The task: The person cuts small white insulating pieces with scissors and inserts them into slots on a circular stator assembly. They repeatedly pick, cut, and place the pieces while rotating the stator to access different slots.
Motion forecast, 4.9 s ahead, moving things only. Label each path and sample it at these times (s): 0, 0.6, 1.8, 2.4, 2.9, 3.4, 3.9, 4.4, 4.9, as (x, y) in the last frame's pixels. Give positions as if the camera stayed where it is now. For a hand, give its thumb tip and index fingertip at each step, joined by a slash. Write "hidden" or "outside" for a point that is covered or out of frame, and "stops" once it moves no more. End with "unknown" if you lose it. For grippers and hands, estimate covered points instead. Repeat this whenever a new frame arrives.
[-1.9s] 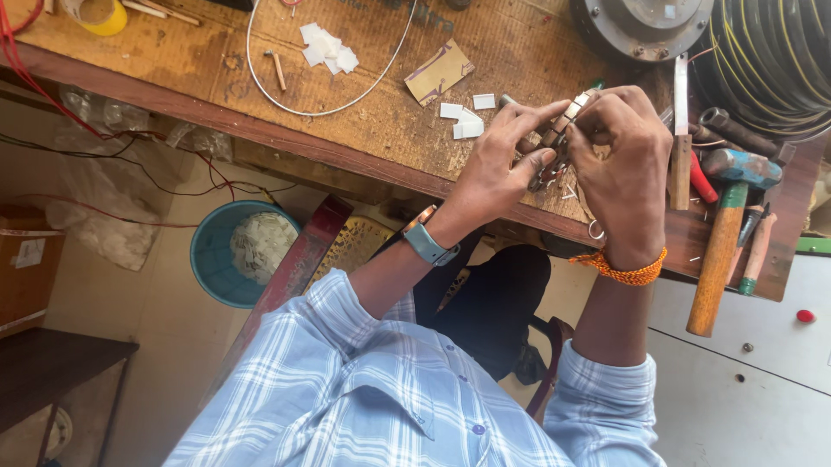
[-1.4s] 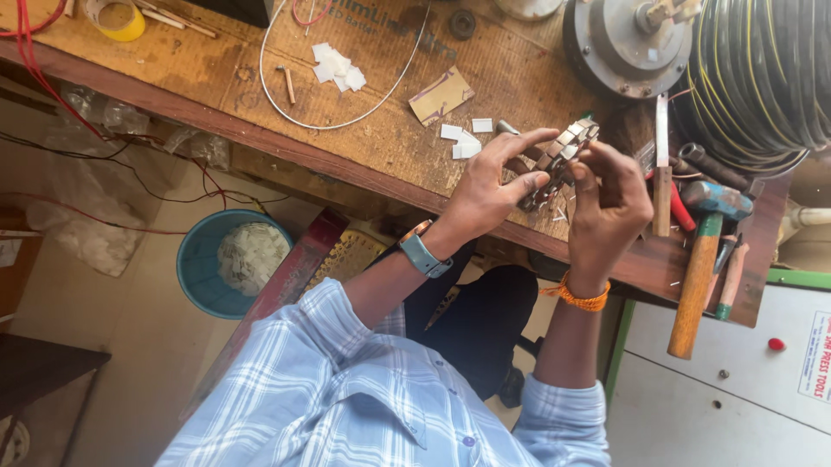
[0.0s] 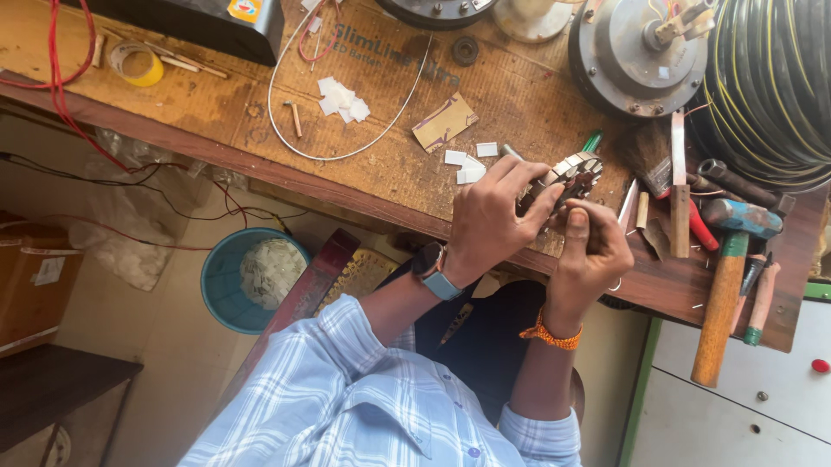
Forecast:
circular stator with shaft: (561, 185) (560, 203) (560, 209) (551, 203) (548, 208) (538, 216) (541, 205) stops
left hand: (557, 188)/(544, 166) (541, 202)/(525, 188) (542, 202)/(546, 177) (535, 201)/(541, 191) (536, 197)/(542, 178) (514, 211)/(522, 196) (522, 190)/(531, 178) (509, 213)/(517, 198) (514, 203)/(523, 193)
right hand: (577, 207)/(572, 203) (634, 214)/(623, 209) (615, 148)/(582, 136) (593, 156)/(571, 145) (578, 160)/(562, 153) (526, 217)/(549, 176) (549, 187)/(561, 178) (558, 207)/(558, 193) (533, 213)/(544, 206)

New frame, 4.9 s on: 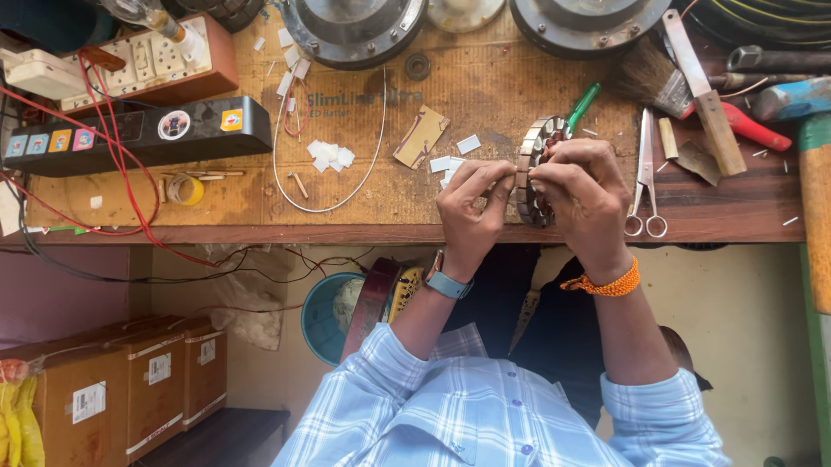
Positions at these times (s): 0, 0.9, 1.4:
circular stator with shaft: (541, 171) (544, 171) (561, 189)
left hand: (512, 175)/(515, 163) (534, 203)/(523, 156) (487, 187)/(477, 156)
right hand: (529, 179)/(535, 168) (573, 193)/(544, 158) (653, 235)/(657, 221)

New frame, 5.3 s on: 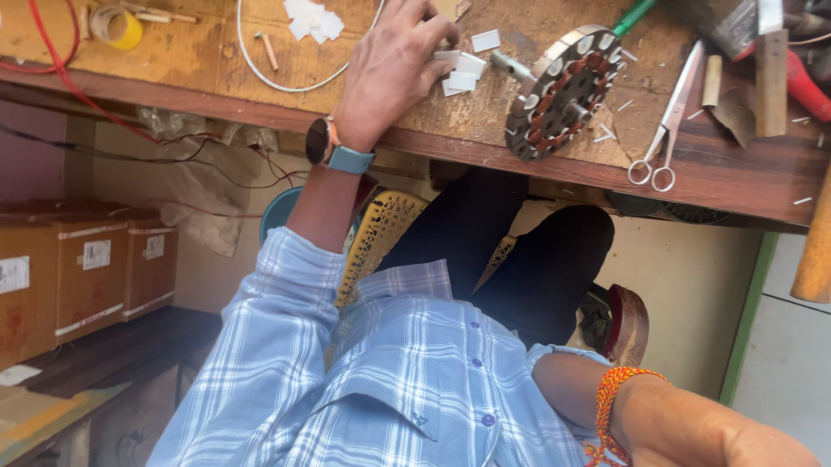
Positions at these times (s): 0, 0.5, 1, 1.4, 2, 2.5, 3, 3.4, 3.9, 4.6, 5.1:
steel scissors: (669, 123) (669, 123) (656, 146) (668, 233) (547, 262) (546, 263) (548, 265) (543, 267) (544, 265) (673, 189) (652, 65)
small white insulating piece: (448, 58) (435, 60) (435, 170) (518, 200) (557, 217) (553, 217) (556, 221) (552, 223) (548, 227) (499, 214) (460, 224)
left hand: (450, 63)/(445, 42) (434, 68)/(428, 51) (427, 169)/(431, 162) (507, 199)/(517, 195) (550, 209)/(560, 204) (551, 209)/(555, 208) (555, 214)/(556, 213) (551, 214)/(551, 217) (548, 216)/(545, 225) (494, 211)/(501, 211) (457, 225)/(454, 228)

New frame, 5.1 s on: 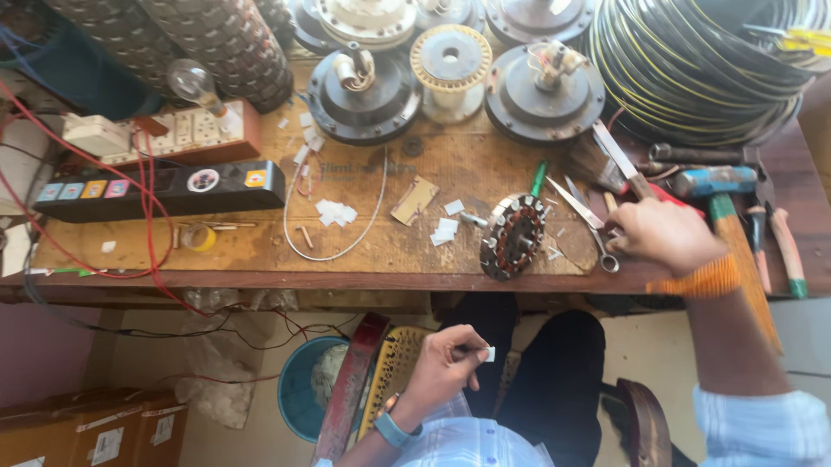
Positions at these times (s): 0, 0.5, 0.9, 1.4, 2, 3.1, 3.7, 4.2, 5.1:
small white insulating piece: (488, 353) (532, 345) (542, 350) (535, 349) (541, 365) (511, 223) (517, 219) hidden hidden
left hand: (486, 353)/(484, 357) (531, 343)/(529, 344) (539, 359)/(542, 339) (534, 360)/(525, 351) (536, 367)/(527, 370) (514, 251)/(506, 210) (517, 241)/(511, 204) (523, 247)/(510, 204) (523, 242)/(511, 215)
right hand: (605, 247)/(606, 234) (539, 354)/(536, 338) (546, 356)/(545, 351) (542, 354)/(541, 347) (539, 369)/(548, 366) (517, 226)/(517, 226) (519, 222)/(520, 219) (527, 226)/(533, 216) (527, 218)/(529, 211)

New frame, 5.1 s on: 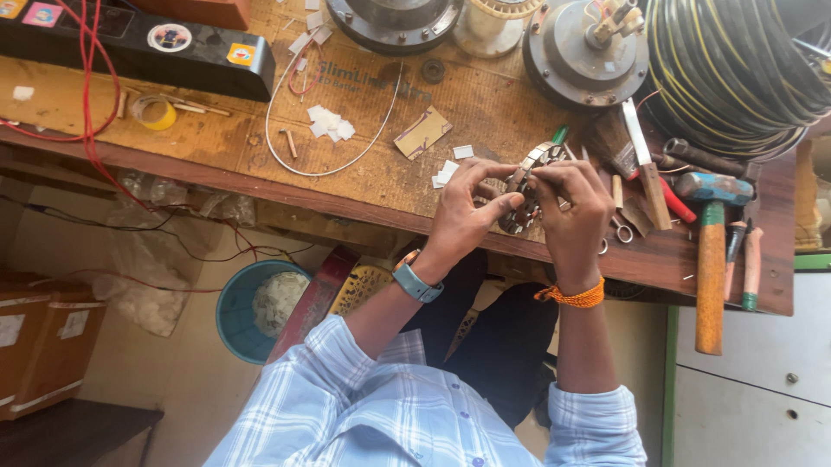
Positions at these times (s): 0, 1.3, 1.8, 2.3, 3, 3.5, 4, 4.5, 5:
steel scissors: (608, 210) (596, 201) (601, 240) (611, 304) (531, 341) (512, 338) stops
small white insulating piece: (464, 152) (416, 215) (410, 214) (484, 294) (523, 292) (525, 290) (523, 288) (518, 292) (520, 297)
left hand: (521, 199)/(516, 168) (403, 246)/(413, 208) (402, 213)/(400, 199) (478, 294)/(485, 288) (515, 288)/(520, 283) (518, 285)/(524, 278) (517, 285)/(519, 280) (515, 287)/(515, 285) (518, 293)/(518, 291)
right hand: (533, 174)/(538, 167) (587, 244)/(619, 229) (590, 289)/(622, 259) (550, 303)/(560, 293) (488, 390)/(483, 348) (489, 400)/(468, 357) (478, 394)/(468, 354) stops

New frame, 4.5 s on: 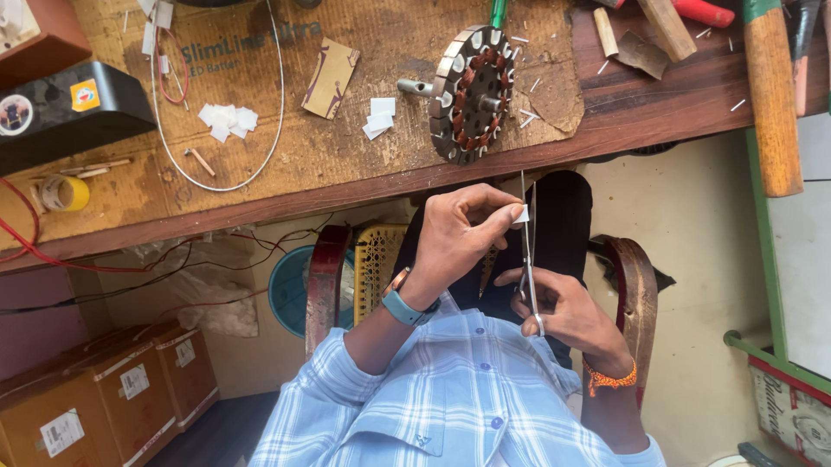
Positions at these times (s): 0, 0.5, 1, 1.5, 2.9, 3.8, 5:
steel scissors: (528, 259) (533, 263) (540, 266) (537, 263) (569, 237) (600, 82) (600, 82)
small white insulating piece: (522, 214) (526, 219) (534, 227) (529, 223) (528, 209) (525, 216) (504, 248)
left hand: (516, 210)/(518, 205) (522, 215)/(524, 210) (528, 223)/(530, 219) (525, 217)/(528, 218) (518, 204)/(521, 206) (515, 215)/(513, 209) (505, 250)/(484, 259)
right hand: (515, 334)/(501, 286) (520, 335)/(504, 286) (526, 341)/(510, 290) (522, 334)/(509, 286) (545, 297)/(547, 264) (532, 220)/(527, 200) (506, 252)/(515, 242)

